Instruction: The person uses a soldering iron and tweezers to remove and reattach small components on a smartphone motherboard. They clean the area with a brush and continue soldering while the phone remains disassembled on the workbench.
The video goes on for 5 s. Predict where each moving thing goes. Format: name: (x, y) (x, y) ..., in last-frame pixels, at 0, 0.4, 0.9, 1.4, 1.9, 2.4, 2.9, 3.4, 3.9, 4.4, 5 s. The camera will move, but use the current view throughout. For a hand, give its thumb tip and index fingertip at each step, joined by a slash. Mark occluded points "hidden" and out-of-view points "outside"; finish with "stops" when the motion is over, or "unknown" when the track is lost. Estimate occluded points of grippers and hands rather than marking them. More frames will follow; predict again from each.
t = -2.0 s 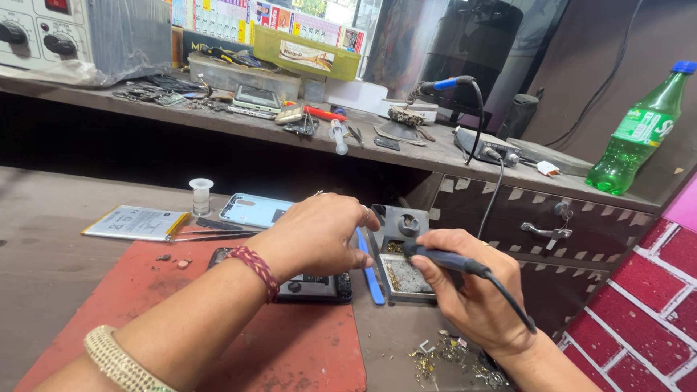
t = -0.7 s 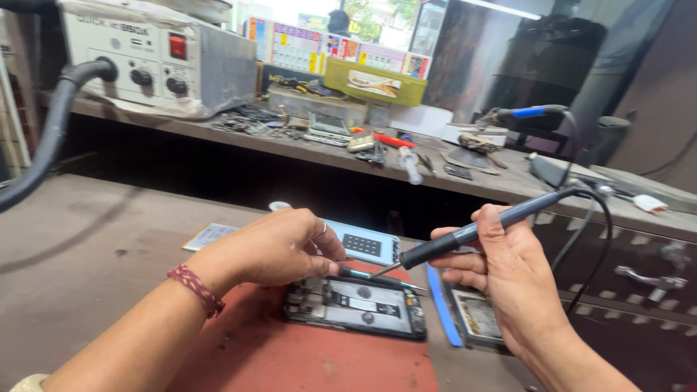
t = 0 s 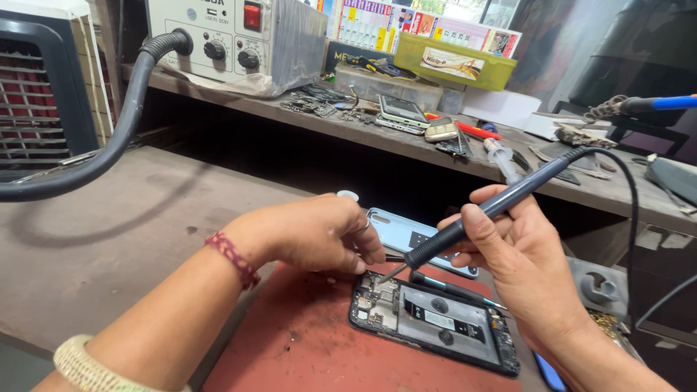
dark blue-grey soldering iron: (479, 216) (489, 218) (487, 220) (487, 219) (485, 222) (485, 222) (481, 225) (483, 230) (484, 232) (484, 231) (478, 234)
right hand: (471, 209)/(472, 197) (477, 212)/(474, 211) (472, 215)/(471, 216) (472, 216)/(471, 217) (472, 216)/(470, 217) (473, 215)/(472, 216) (474, 216)/(471, 216) (481, 218)/(477, 223) (482, 218)/(476, 224) (485, 218)/(481, 227) (482, 222)/(477, 232)

